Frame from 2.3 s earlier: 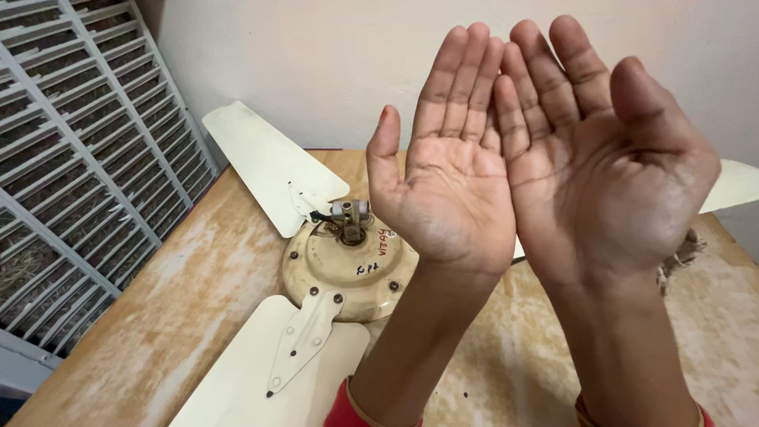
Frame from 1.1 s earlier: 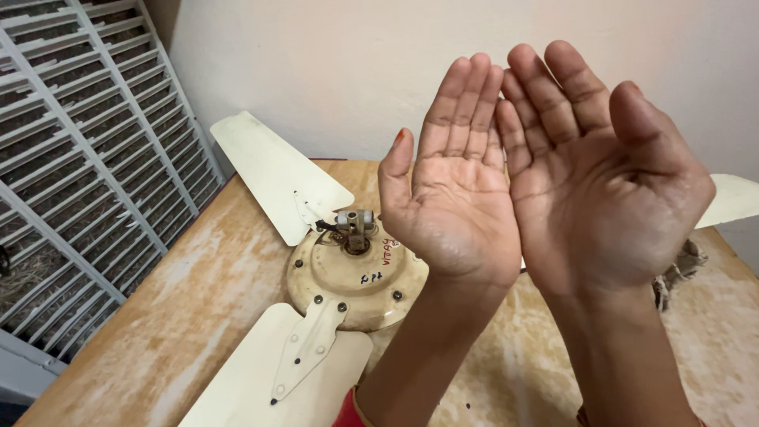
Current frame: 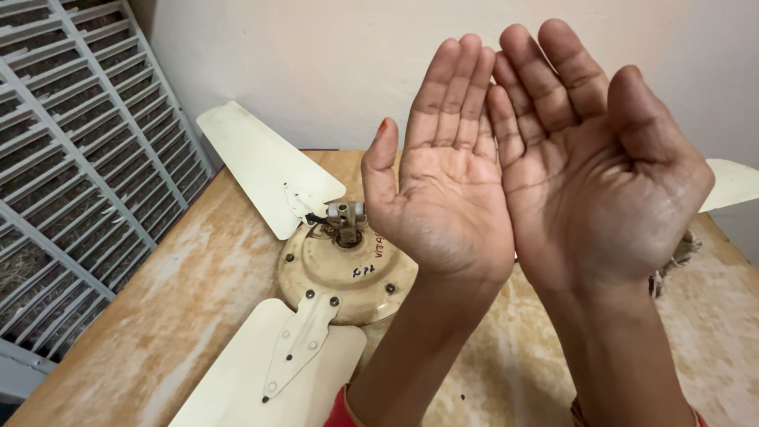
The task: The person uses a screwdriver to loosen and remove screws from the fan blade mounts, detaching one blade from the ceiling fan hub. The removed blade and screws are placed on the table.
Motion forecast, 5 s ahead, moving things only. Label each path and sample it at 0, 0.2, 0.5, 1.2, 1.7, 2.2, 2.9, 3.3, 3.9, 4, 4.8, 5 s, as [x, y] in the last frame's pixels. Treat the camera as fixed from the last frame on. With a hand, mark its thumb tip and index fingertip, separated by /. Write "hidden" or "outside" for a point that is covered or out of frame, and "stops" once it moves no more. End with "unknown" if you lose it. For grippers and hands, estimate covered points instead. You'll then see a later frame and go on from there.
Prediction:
cream three-blade ceiling fan: [346, 261] [346, 261] [346, 261] [346, 261] [346, 261] [346, 261] [346, 261] [348, 271] [347, 274] [346, 276] [347, 277] [350, 281]
black-handled screwdriver: hidden hidden hidden hidden [515, 350] [515, 350] [515, 350] [515, 350] [515, 350] [515, 350] [510, 308] [500, 285]
right hand: [651, 77]/[555, 31] [626, 88]/[547, 44] [530, 187]/[522, 129] [484, 357]/[484, 319] [489, 338]/[492, 322] [486, 348]/[494, 330] [492, 326]/[475, 302] [501, 295]/[468, 264] [509, 306]/[457, 262] [486, 295]/[455, 258] stops

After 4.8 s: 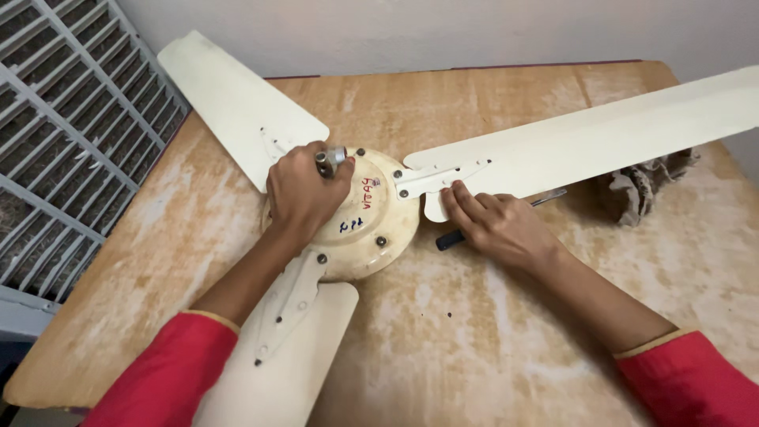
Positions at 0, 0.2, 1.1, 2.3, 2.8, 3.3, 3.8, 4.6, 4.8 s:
black-handled screwdriver: [503, 217] [494, 196] [479, 184] outside [370, 37] [362, 53] [366, 56] [358, 43] [338, 9]
left hand: [349, 161]/[331, 158] [352, 166]/[334, 165] [361, 181]/[343, 170] [418, 195]/[428, 162] [401, 203]/[414, 169] [414, 185]/[420, 162] [415, 187]/[417, 153] [414, 187]/[419, 173] [414, 190]/[416, 183]
right hand: [474, 220]/[452, 186] [479, 220]/[453, 187] [490, 229]/[462, 205] [413, 78]/[430, 128] [398, 156]/[422, 160] [400, 167]/[423, 164] [409, 171]/[428, 165] [419, 163]/[436, 144] [409, 137]/[422, 122]

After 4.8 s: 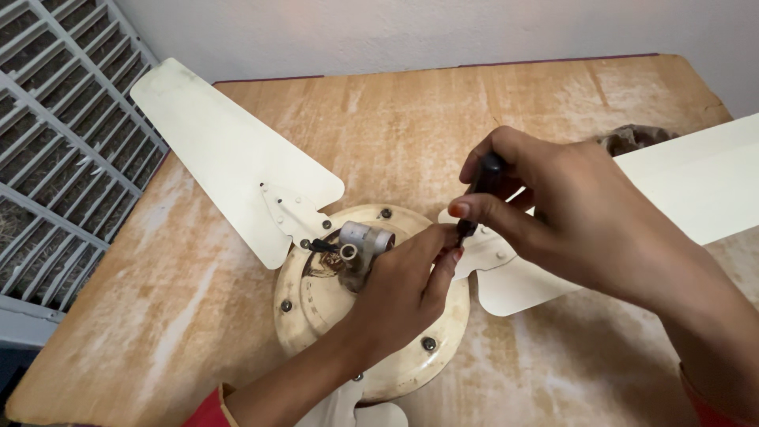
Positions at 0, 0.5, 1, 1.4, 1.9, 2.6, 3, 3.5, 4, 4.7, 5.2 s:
black-handled screwdriver: [473, 210] [469, 214] [453, 225] [455, 228] [452, 228] [459, 221] [457, 221] [454, 221] [455, 220] [458, 214] [464, 213]
left hand: [455, 256]/[455, 243] [457, 254]/[456, 242] [457, 254]/[454, 230] [457, 255]/[459, 225] [461, 253]/[456, 226] [449, 260]/[454, 238] [449, 260]/[459, 240] [451, 254]/[456, 244] [459, 246]/[463, 227] [452, 239]/[456, 228] [456, 244]/[447, 218]
right hand: [457, 204]/[472, 179] [463, 215]/[473, 184] [451, 225]/[458, 204] [463, 229]/[449, 213] [451, 223]/[443, 213] [424, 215]/[470, 200] [440, 226]/[468, 203] [429, 230]/[457, 207] [447, 228]/[464, 195] [447, 208]/[470, 186] [464, 193]/[451, 198]

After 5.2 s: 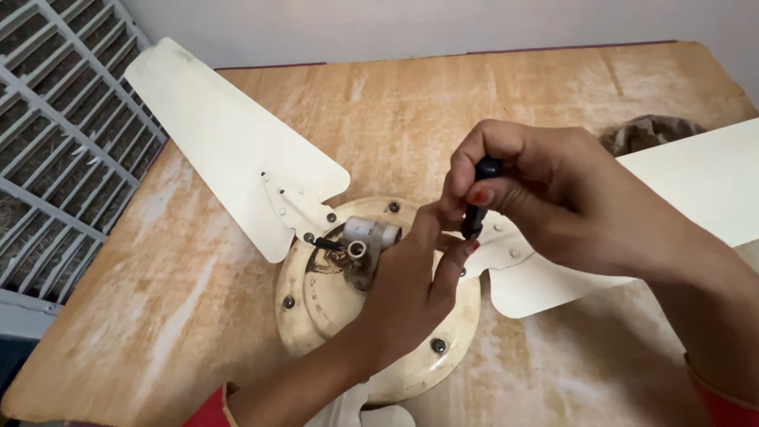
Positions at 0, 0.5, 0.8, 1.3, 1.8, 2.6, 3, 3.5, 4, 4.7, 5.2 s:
black-handled screwdriver: [476, 213] [463, 213] [470, 219] [468, 218] [478, 207] [468, 206] [467, 204] [462, 202] [466, 205] [478, 204] [478, 218]
left hand: [465, 246]/[455, 218] [451, 249]/[460, 230] [453, 256]/[465, 235] [455, 249]/[461, 241] [460, 243]/[458, 243] [459, 244]/[461, 234] [457, 247]/[460, 238] [460, 246]/[449, 202] [457, 250]/[456, 236] [465, 249]/[462, 240] [454, 254]/[469, 225]
right hand: [476, 192]/[462, 198] [457, 155]/[445, 174] [462, 151]/[497, 194] [446, 166]/[494, 186] [456, 184]/[487, 192] [468, 189]/[449, 170] [469, 195]/[450, 178] [466, 184]/[451, 179] [452, 183]/[460, 168] [481, 191]/[468, 183] [469, 216]/[470, 198]

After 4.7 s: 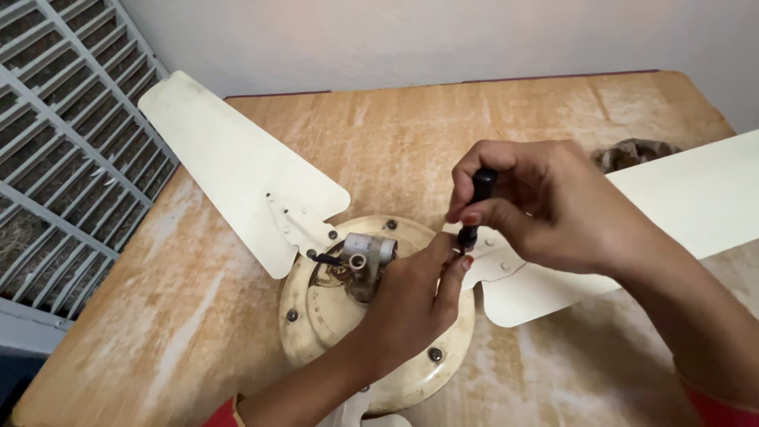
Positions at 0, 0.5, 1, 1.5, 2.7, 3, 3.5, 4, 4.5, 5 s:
black-handled screwdriver: [472, 222] [472, 234] [467, 227] [455, 230] [464, 229] [458, 235] [448, 241] [455, 241] [453, 244] [458, 225]
left hand: [463, 263]/[461, 255] [452, 269]/[467, 241] [446, 267]/[464, 257] [459, 264]/[462, 256] [456, 268]/[466, 255] [461, 268]/[463, 265] [460, 267]/[457, 282] [454, 280]/[462, 270] [466, 274]/[464, 270] [451, 251]/[461, 240]
right hand: [475, 210]/[463, 203] [464, 233]/[465, 216] [432, 182]/[389, 188] [416, 149]/[404, 196] [484, 150]/[471, 210] [442, 150]/[480, 204] [400, 197]/[456, 214] [436, 168]/[446, 229] [434, 174]/[476, 215] [429, 151]/[455, 188]

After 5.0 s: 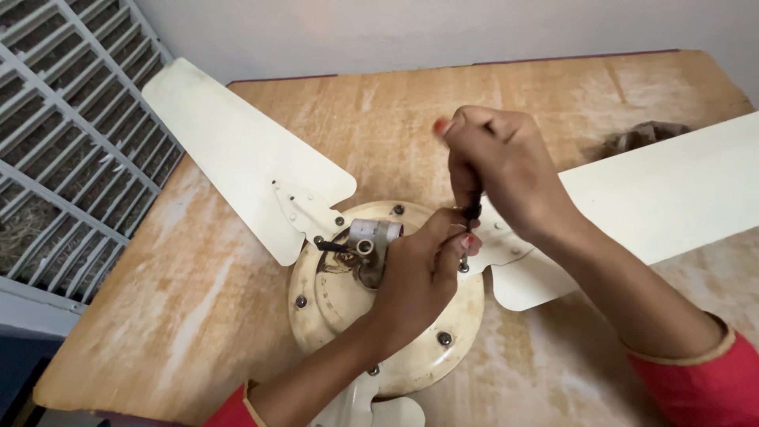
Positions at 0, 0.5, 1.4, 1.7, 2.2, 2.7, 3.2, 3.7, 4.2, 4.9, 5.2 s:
left hand: [462, 233]/[472, 221] [461, 234]/[466, 228] [466, 235]/[471, 235] [462, 234]/[470, 234] [466, 235]/[469, 238] [463, 238]/[472, 236] [463, 236]/[468, 237] stops
right hand: [441, 124]/[468, 165] [470, 166]/[476, 139] [479, 153]/[467, 130] [474, 166]/[468, 134] [477, 164]/[464, 139] [485, 160]/[466, 142] [480, 152]/[477, 130] [481, 158]/[475, 133] [472, 167]/[472, 137] [473, 162]/[481, 132] [473, 166]/[472, 123]

